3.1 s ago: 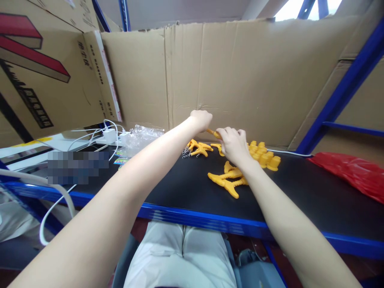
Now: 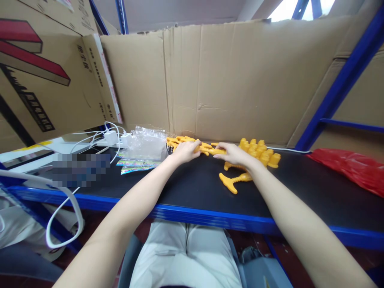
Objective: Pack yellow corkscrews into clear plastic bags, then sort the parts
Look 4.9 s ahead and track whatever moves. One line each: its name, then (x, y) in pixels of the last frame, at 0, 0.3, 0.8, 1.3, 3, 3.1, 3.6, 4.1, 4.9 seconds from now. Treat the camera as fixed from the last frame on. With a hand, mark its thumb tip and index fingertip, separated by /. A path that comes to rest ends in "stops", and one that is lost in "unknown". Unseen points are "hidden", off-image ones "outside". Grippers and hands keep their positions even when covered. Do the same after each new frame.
yellow T-handle corkscrew: (202, 149) (202, 149) (202, 149) (184, 142) (183, 142) (183, 142) (183, 142) (183, 142) hidden
yellow corkscrew cap: (220, 152) (218, 151) (217, 151) (225, 147) (265, 147) hidden hidden hidden hidden
yellow T-handle corkscrew: (229, 166) (229, 166) (229, 166) (229, 166) (229, 166) (229, 166) (229, 166) (224, 163) (215, 158)
yellow corkscrew cap: (254, 169) (254, 169) (254, 169) (254, 169) (254, 169) (254, 169) hidden hidden (228, 159)
yellow T-handle corkscrew: (231, 182) (231, 182) (231, 182) (231, 182) (231, 182) (231, 182) (231, 182) (226, 179) (214, 165)
yellow corkscrew cap: (247, 177) (247, 177) (247, 177) (247, 177) (247, 177) (247, 177) (247, 177) (236, 174) (234, 168)
left hand: (200, 152)/(201, 145) (199, 152)/(199, 147) (200, 153)/(200, 147) (188, 146)/(190, 143) (195, 150)/(195, 144) (197, 152)/(197, 146) (206, 153)/(207, 152) (234, 182)/(237, 171) (209, 167)/(211, 168)
right hand: (215, 156)/(216, 153) (212, 153)/(213, 149) (212, 154)/(212, 150) (222, 152)/(222, 146) (258, 140)/(262, 137) (239, 141)/(241, 137) (220, 153)/(222, 148) (219, 153)/(218, 149) (224, 150)/(220, 152)

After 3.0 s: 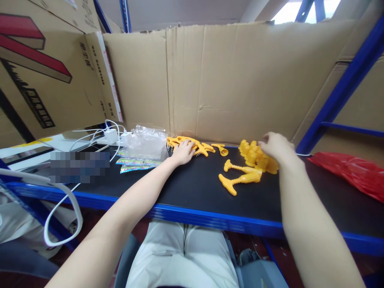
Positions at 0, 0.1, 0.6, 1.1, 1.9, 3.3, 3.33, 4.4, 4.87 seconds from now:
yellow T-handle corkscrew: (219, 146) (219, 146) (219, 146) (219, 146) (226, 149) (215, 139) (215, 138) (200, 141) (201, 145)
yellow corkscrew cap: (224, 151) (224, 151) (224, 151) (224, 151) (227, 153) (230, 141) (231, 141) (216, 145) (216, 146)
yellow T-handle corkscrew: (232, 166) (232, 166) (232, 166) (224, 163) (215, 159) (212, 158) stops
yellow corkscrew cap: (253, 170) (253, 170) hidden hidden (228, 160) (230, 164) stops
yellow T-handle corkscrew: (231, 183) (231, 183) (231, 183) (226, 180) (214, 165) (210, 165) (210, 165) (204, 162) (204, 162)
yellow corkscrew cap: (253, 178) (253, 178) (253, 178) (236, 175) (233, 169) (223, 168) (223, 168) (221, 165) (221, 165)
left hand: (195, 150)/(196, 145) (197, 152)/(198, 146) (206, 154)/(207, 153) (234, 184)/(236, 173) (208, 168)/(211, 169) (214, 168)/(216, 162) (214, 167)/(215, 162) (194, 143)/(197, 135) (197, 147)/(197, 142)
right hand: (258, 142)/(262, 139) (240, 143)/(242, 138) (220, 154)/(222, 149) (219, 154)/(218, 150) (224, 152)/(220, 153) (226, 143)/(227, 142) (227, 142)/(228, 142) (212, 146)/(210, 142) (214, 147)/(213, 146)

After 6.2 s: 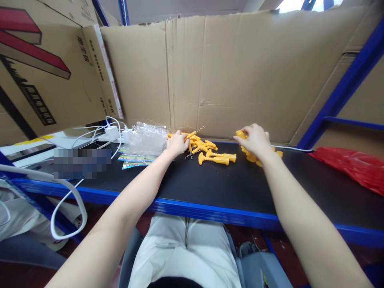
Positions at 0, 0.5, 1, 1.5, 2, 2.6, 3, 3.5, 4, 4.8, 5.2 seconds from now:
yellow corkscrew cap: (241, 134) (246, 146) (251, 158) hidden hidden hidden hidden hidden hidden hidden hidden
yellow T-handle corkscrew: (214, 154) (214, 154) (214, 154) (214, 154) (214, 150) (204, 141) (205, 143) (205, 141) (192, 137) (185, 134) (187, 134)
yellow corkscrew cap: (230, 158) (230, 158) (230, 158) (227, 155) (228, 149) (217, 144) (219, 142) (220, 142) (225, 137) (242, 154) (244, 154)
left hand: (188, 139)/(187, 139) (184, 141)/(189, 137) (189, 145)/(194, 134) (195, 145)/(194, 138) (196, 146)/(196, 140) (201, 144)/(203, 135) (203, 146)/(204, 140) (203, 145)/(203, 137) (193, 141)/(194, 137) (187, 146)/(190, 136) (191, 143)/(190, 135)

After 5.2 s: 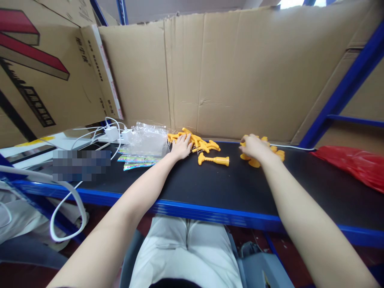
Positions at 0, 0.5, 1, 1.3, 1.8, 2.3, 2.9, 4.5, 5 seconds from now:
yellow T-handle corkscrew: (205, 158) (206, 158) (206, 137) (205, 142) (205, 143) (205, 143) (204, 147) (184, 135) (184, 140)
yellow corkscrew cap: (223, 161) (222, 160) (222, 142) (220, 143) (219, 144) (218, 148) (219, 144) hidden (245, 155)
left hand: (192, 143)/(190, 134) (192, 142)/(189, 135) (202, 141)/(205, 133) (206, 145)/(203, 139) (203, 147)/(204, 140) (202, 147)/(205, 141) (208, 151)/(205, 151) (186, 140)/(190, 136) (189, 144)/(190, 140)
right hand: (240, 147)/(240, 144) (216, 163)/(217, 160) (217, 143)/(216, 141) (216, 146)/(215, 143) (216, 146)/(215, 144) (214, 151)/(212, 147) (221, 143)/(217, 144) unknown

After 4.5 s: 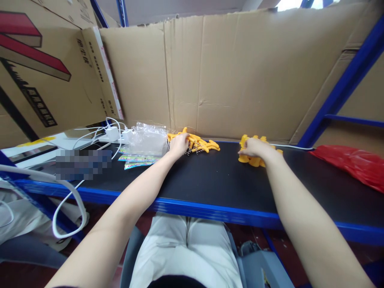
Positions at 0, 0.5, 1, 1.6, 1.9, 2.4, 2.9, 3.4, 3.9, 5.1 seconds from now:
yellow T-handle corkscrew: (184, 135) (183, 140) (181, 137) (178, 136) (181, 134) (195, 140) (199, 144) (201, 145) (201, 145) (196, 146)
yellow corkscrew cap: hidden (244, 154) (243, 156) (224, 154) (221, 154) (221, 152) (224, 146) (218, 146) (216, 145) (212, 146)
left hand: (185, 140)/(189, 135) (188, 144)/(190, 139) (183, 145)/(188, 138) (183, 142)/(182, 138) (183, 137)/(182, 133) (196, 144)/(196, 141) (196, 148)/(195, 144) (198, 148)/(197, 145) (198, 151)/(198, 147) (195, 152)/(191, 148)

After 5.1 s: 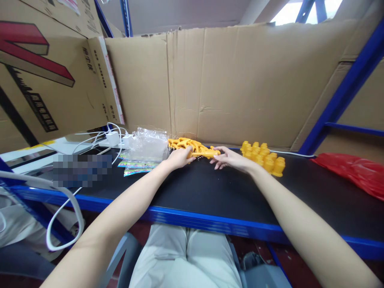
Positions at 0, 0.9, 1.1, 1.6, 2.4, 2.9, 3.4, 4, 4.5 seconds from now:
right hand: (213, 155)/(212, 151) (214, 158)/(215, 155) (215, 158)/(215, 155) (216, 156)/(215, 156) (215, 156)/(215, 158) (214, 154)/(217, 160) (220, 148)/(218, 156) (215, 153)/(215, 152) (212, 148)/(210, 157)

